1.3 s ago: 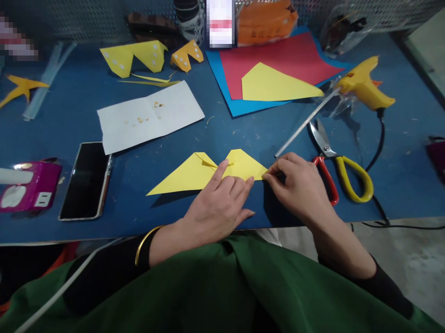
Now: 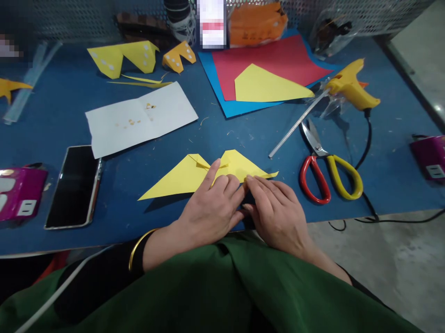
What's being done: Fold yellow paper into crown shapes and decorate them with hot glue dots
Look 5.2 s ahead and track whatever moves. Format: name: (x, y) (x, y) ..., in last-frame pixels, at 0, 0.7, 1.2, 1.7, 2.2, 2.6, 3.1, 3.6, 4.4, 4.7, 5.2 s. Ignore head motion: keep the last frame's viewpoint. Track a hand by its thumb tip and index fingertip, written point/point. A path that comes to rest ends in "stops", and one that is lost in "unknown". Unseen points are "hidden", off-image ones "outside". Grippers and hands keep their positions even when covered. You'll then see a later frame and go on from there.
left hand: (245, 207)/(243, 183) (243, 210)/(241, 181) (231, 214)/(223, 185) (202, 193)/(205, 190) (202, 183)/(200, 189) (200, 183)/(198, 190) (194, 184)/(192, 191) (196, 182)/(193, 190) (189, 184)/(187, 192) (182, 184)/(184, 193) (181, 184)/(182, 192)
right hand: (246, 202)/(245, 180) (255, 205)/(270, 174) (227, 218)/(234, 183) (207, 222)/(213, 187) (208, 222)/(211, 190) (209, 221)/(212, 189) (205, 219)/(210, 189) (202, 221)/(205, 191) (199, 219)/(199, 191) (197, 220)/(199, 192) (190, 222)/(190, 193)

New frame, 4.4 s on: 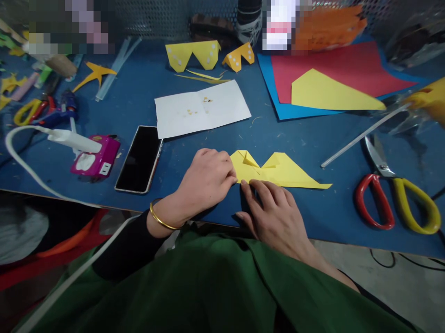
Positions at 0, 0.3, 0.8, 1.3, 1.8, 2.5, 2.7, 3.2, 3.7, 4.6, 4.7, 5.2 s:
folded yellow paper with two peaks: (261, 173) (260, 174) (260, 175) (260, 175) (260, 175) (258, 175) (259, 175) (258, 176) (259, 176) (260, 175) (260, 175) (262, 163)
left hand: (234, 175)/(230, 182) (229, 173)/(227, 182) (227, 173)/(225, 181) (225, 174)/(221, 181) (215, 173)/(211, 179) (213, 175)/(206, 182) (208, 175)/(204, 181) (199, 174)/(196, 181) (229, 208)/(232, 185) (219, 203)/(217, 177) (218, 203)/(217, 178) (224, 172)/(228, 167)
right hand: (239, 210)/(243, 183) (238, 210)/(243, 184) (231, 210)/(234, 184) (230, 209)/(230, 183) (230, 209)/(230, 182) (225, 208)/(226, 182) (225, 206)/(225, 181) (227, 205)/(223, 182) (236, 204)/(234, 183) (297, 202)/(300, 182) (301, 199)/(302, 183) (309, 181)/(300, 174)

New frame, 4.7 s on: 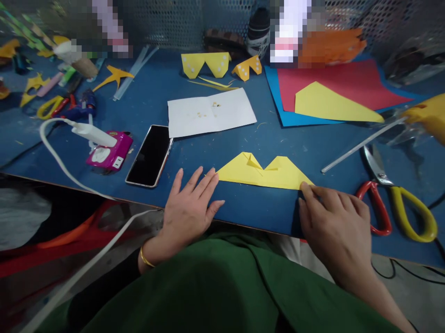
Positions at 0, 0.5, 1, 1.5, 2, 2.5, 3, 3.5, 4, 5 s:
folded yellow paper with two peaks: (263, 176) (265, 164) (266, 152) (259, 146) stops
left hand: (221, 200)/(222, 176) (229, 171)/(232, 167) (254, 178)/(249, 155) (256, 186)/(254, 160) (256, 186)/(254, 159) (256, 183)/(253, 159) (253, 185)/(254, 159) (240, 184)/(230, 154) (252, 188)/(251, 157) (266, 195)/(258, 160)
right hand: (301, 200)/(302, 186) (310, 184)/(301, 177) (311, 176)/(300, 168) (270, 176)/(272, 154) (264, 173)/(269, 153) (296, 167)/(310, 146) (256, 180)/(255, 156) (258, 179)/(257, 155) (257, 180)/(257, 157) (288, 169)/(300, 143)

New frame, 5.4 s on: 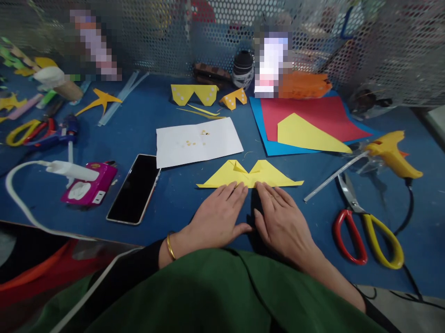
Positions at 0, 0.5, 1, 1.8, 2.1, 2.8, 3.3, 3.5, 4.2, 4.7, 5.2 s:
left hand: (252, 228)/(247, 190) (245, 220)/(233, 185) (225, 214)/(201, 177) (255, 226)/(249, 190) (247, 222)/(249, 190) (253, 223)/(249, 190) (222, 214)/(202, 175) (247, 224)/(242, 191) (249, 225)/(246, 191) (216, 214)/(208, 182) (237, 187)/(234, 194)
right hand: (256, 210)/(257, 185) (278, 201)/(289, 179) (276, 200)/(287, 180) (276, 201)/(289, 179) (245, 219)/(249, 189) (249, 214)/(252, 187) (248, 213)/(253, 186) (247, 213)/(251, 186) (247, 214)/(248, 189) (279, 199)/(288, 179) (279, 197)/(286, 180)

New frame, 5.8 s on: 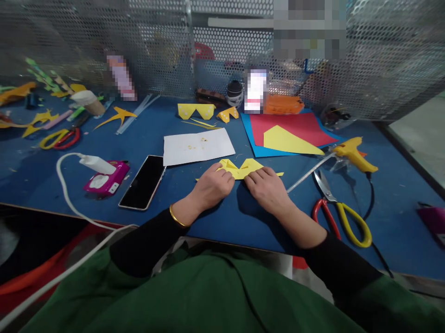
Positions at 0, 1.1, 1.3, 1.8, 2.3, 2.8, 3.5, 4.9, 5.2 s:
folded yellow paper with two peaks: (238, 173) (238, 189) stops
left hand: (231, 177)/(227, 183) (234, 192)/(231, 198) (233, 191)/(230, 197) (234, 189)/(231, 194) (247, 212)/(240, 201) (246, 212)/(241, 198) (252, 220)/(249, 195) (256, 220)/(255, 193) (256, 221)/(254, 192)
right hand: (248, 179)/(249, 185) (248, 192)/(247, 198) (248, 192)/(247, 198) (250, 194)/(250, 191) (255, 192)/(255, 192) (261, 193)/(257, 188) (268, 193)/(267, 190) (274, 192)/(276, 187) (285, 192)/(281, 185)

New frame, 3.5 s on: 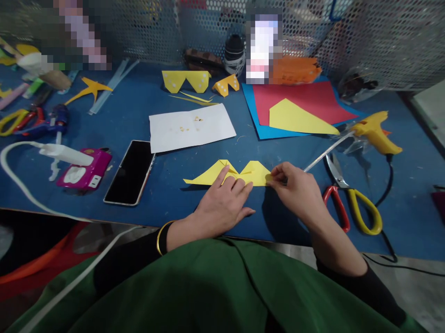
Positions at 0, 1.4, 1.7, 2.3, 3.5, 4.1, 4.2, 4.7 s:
left hand: (254, 211)/(252, 184) (259, 210)/(258, 181) (259, 211)/(257, 181) (257, 209)/(257, 181) (226, 181)/(225, 187) (224, 178)/(218, 184) (223, 177)/(216, 184) (219, 177)/(213, 184)
right hand: (272, 180)/(272, 177) (279, 179)/(281, 174) (292, 179)/(288, 172) (263, 204)/(264, 183) (235, 206)/(233, 188) stops

